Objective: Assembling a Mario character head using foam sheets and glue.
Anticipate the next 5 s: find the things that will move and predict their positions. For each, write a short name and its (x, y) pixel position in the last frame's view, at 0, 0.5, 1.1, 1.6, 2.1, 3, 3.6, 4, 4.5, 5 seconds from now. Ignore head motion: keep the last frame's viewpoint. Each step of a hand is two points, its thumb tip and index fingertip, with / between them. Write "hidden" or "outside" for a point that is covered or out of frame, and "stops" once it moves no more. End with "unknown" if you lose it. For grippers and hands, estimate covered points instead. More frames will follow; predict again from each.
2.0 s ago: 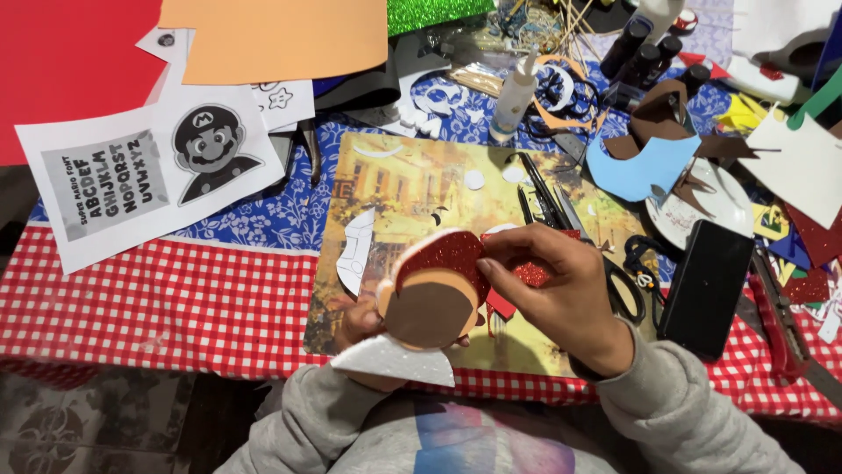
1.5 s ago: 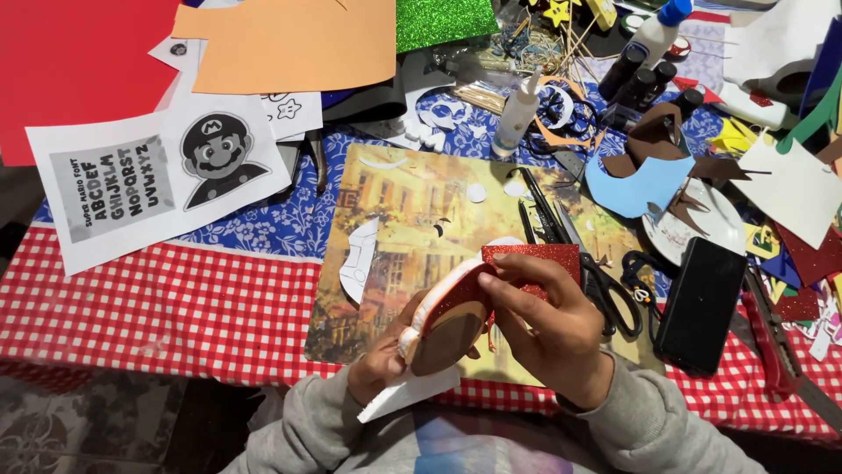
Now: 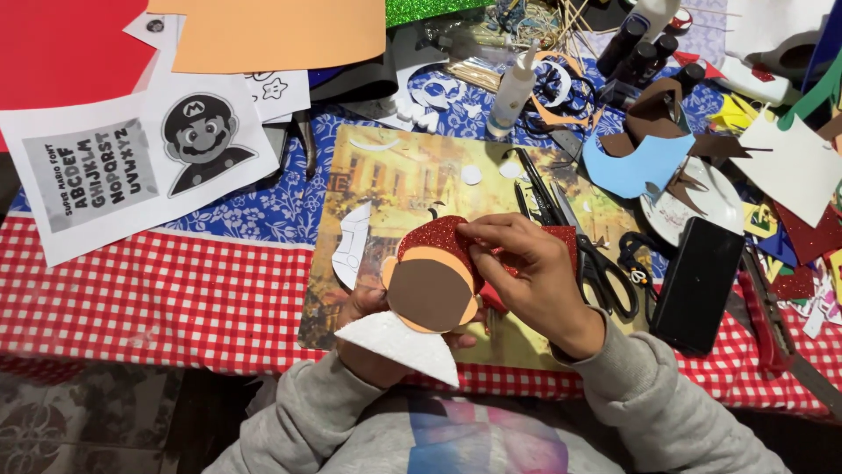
foam Mario head with white base: (424, 300) (429, 298) (427, 284) (429, 285) (433, 284) (426, 286) stops
red glitter foam cap crescent: (438, 236) (438, 248) (429, 240) (430, 242) (432, 239) (452, 247) (451, 242) (441, 223) (453, 306) (478, 312)
clear glue bottle with blue label: (512, 95) (512, 95) (512, 95) (512, 95) (512, 95) (512, 95) (532, 81) (592, 155) (716, 337) (666, 343)
left hand: (380, 292)/(445, 272) (389, 270)/(407, 260) (389, 269)/(396, 256) (392, 270)/(398, 258) (375, 259)/(366, 238) (426, 253)/(440, 216) (429, 245)/(439, 225) (429, 234)/(436, 205) (428, 311)/(459, 288) (454, 313)/(486, 289)
right hand: (479, 253)/(462, 229) (476, 263)/(461, 237) (477, 260)/(469, 228) (468, 264)/(460, 235) (464, 260)/(460, 239) (494, 121)/(532, 71) (501, 112)/(520, 88) (562, 191)/(570, 159) (696, 364)/(749, 295) (678, 359)/(684, 282)

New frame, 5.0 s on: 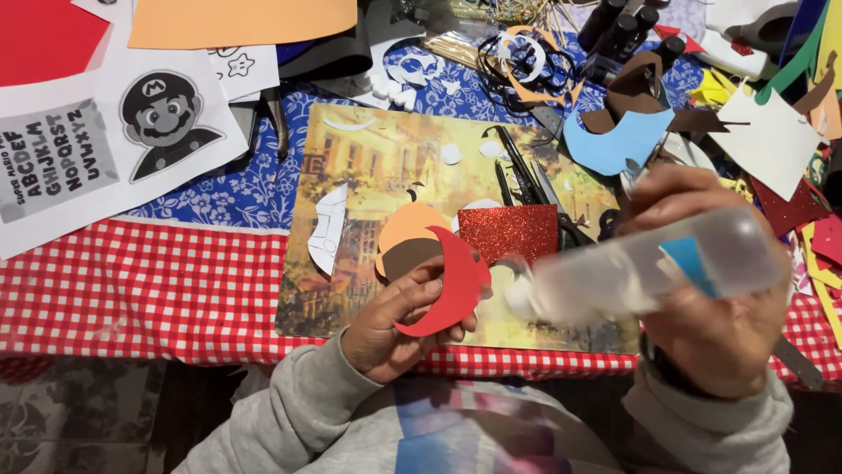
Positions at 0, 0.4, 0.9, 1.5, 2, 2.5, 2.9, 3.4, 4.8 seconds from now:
red glitter foam cap crescent: (458, 282) (462, 283) (457, 286) (462, 292) (449, 273) (452, 273) (453, 272) (465, 292) (446, 266)
clear glue bottle with blue label: (645, 270) (590, 250) (579, 256) (597, 277) (621, 180) (579, 226) (572, 214) (590, 270) (551, 284)
left hand: (434, 283)/(465, 260) (444, 289)/(471, 267) (442, 287)/(468, 260) (446, 292)/(473, 260) (431, 272)/(448, 243) (435, 272)/(456, 246) (435, 273)/(456, 242) (448, 295)/(474, 260) (430, 270)/(440, 228)
right hand: (652, 303)/(657, 232) (717, 226)/(573, 227) (809, 240)/(548, 259) (789, 265)/(565, 281) (636, 233)/(634, 128) (559, 280)/(559, 224) (559, 268)/(562, 198) (628, 270)/(578, 281) (633, 272)/(550, 289)

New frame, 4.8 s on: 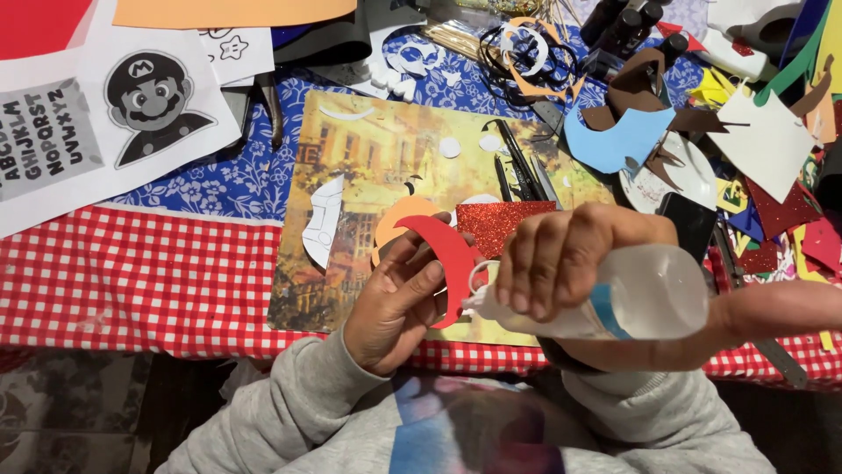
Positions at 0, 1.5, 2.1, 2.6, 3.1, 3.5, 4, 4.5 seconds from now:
clear glue bottle with blue label: (599, 295) (596, 281) (588, 286) (593, 290) (580, 316) (567, 308) (570, 291) (578, 280)
right hand: (672, 281)/(574, 292) (654, 274)/(563, 283) (762, 286)/(554, 290) (636, 281)/(574, 295) (605, 299)/(549, 317) (729, 313)/(539, 315) (791, 298)/(533, 300) (829, 281)/(549, 294)

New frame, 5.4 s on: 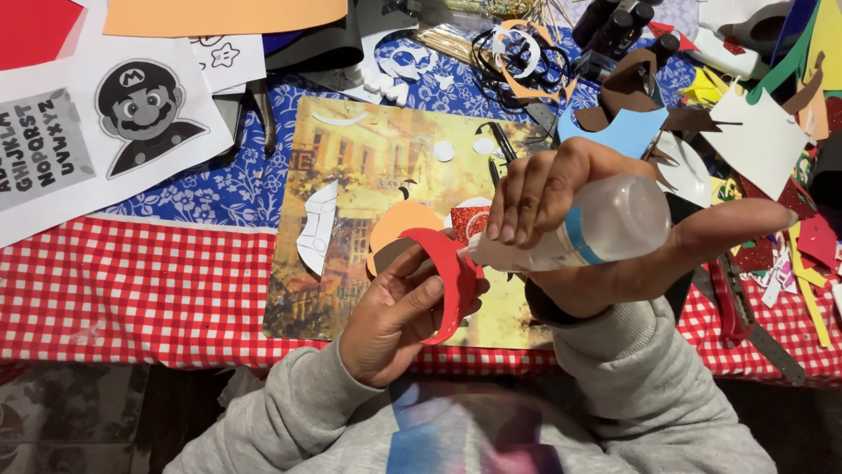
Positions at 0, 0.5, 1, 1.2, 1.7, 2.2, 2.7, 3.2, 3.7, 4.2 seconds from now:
red glitter foam cap crescent: (453, 276) (457, 281) (472, 294) (471, 292) (469, 293) (459, 283) (467, 289) (459, 286) (448, 275) (453, 276)
clear glue bottle with blue label: (574, 230) (578, 236) (554, 224) (560, 225) (562, 224) (576, 262) (572, 255) (574, 254) (576, 258) (569, 249)
left hand: (437, 281)/(455, 244) (441, 285)/(460, 250) (457, 302)/(472, 267) (456, 302)/(471, 266) (455, 300)/(471, 265) (443, 290)/(459, 255) (449, 295)/(466, 267) (446, 293)/(461, 257) (434, 284)/(446, 242) (436, 283)/(452, 242)
right hand: (806, 223)/(557, 230) (794, 227)/(561, 239) (787, 206)/(526, 227) (805, 214)/(536, 234) (797, 210)/(539, 232) (803, 256)/(551, 261) (825, 264)/(547, 252) (815, 266)/(560, 254) (833, 261)/(559, 253) (811, 250)/(552, 252)

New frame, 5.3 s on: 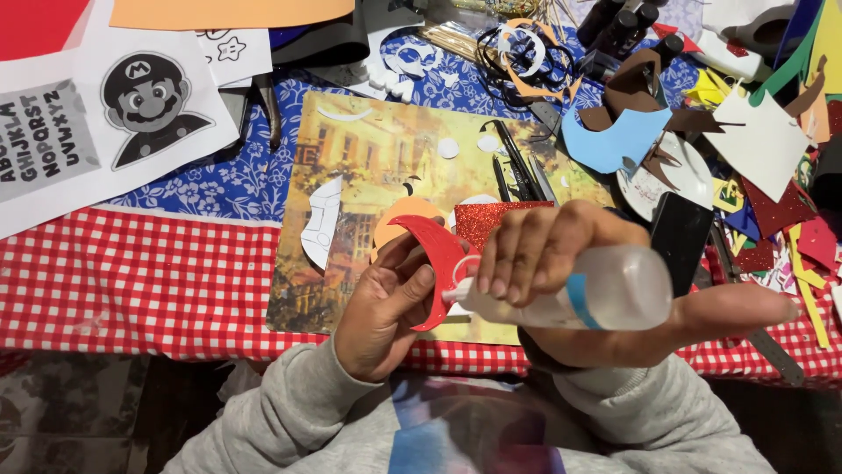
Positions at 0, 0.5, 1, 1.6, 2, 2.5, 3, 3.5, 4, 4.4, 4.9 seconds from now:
red glitter foam cap crescent: (442, 259) (444, 258) (443, 259) (444, 257) (444, 254) (444, 266) (386, 256) (384, 232) (434, 231) stops
clear glue bottle with blue label: (566, 291) (555, 322) (560, 289) (558, 318) (556, 296) (562, 224) (513, 82) (517, 54) (497, 57) (491, 64) (486, 74)
left hand: (429, 269)/(438, 226) (427, 267)/(437, 226) (427, 270)/(437, 228) (427, 267)/(435, 227) (429, 268)/(438, 232) (427, 273)/(440, 236) (373, 266)/(382, 224) (376, 260)/(371, 198) (408, 246)/(438, 191) stops
right hand: (791, 307)/(541, 295) (739, 338)/(525, 320) (788, 330)/(540, 290) (775, 353)/(533, 315) (766, 334)/(528, 291) (767, 243)/(548, 220) (500, 114)/(514, 68) (480, 94)/(473, 70) (488, 105)/(487, 91) (482, 121)/(481, 104) (473, 119)/(476, 103)

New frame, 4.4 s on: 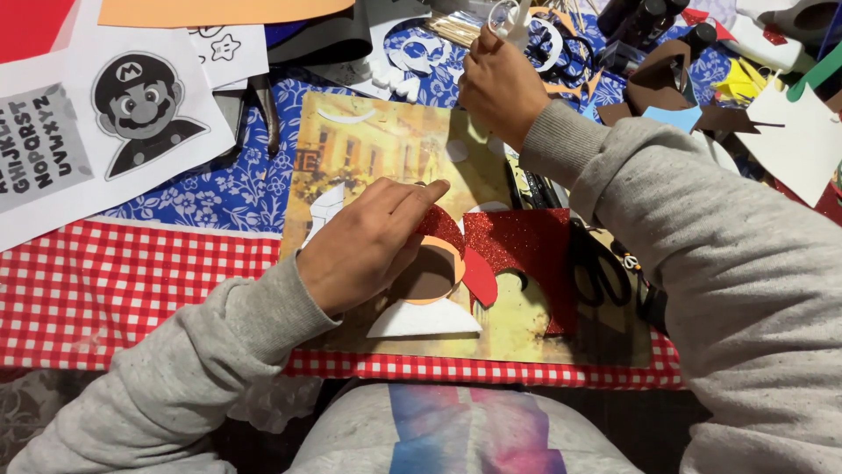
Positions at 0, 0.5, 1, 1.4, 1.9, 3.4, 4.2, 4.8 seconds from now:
red glitter foam cap crescent: (441, 226) (437, 229) (433, 231) (434, 233) (430, 232) (420, 234) (401, 231) (401, 231)
clear glue bottle with blue label: (508, 37) (502, 48) (487, 74) stops
left hand: (417, 240)/(443, 183) (418, 242)/(438, 186) (418, 243)/(435, 188) (416, 244)/(434, 190) (417, 242)/(431, 190) (403, 219)/(411, 175) (391, 299)/(365, 248) (391, 300)/(365, 245)
right hand: (496, 99)/(496, 80) (486, 97)/(490, 80) (462, 131)/(465, 119) (496, 269)/(491, 223) (465, 284)/(454, 245) (465, 287)/(448, 250) (412, 342)/(404, 246) (410, 358)/(383, 258)

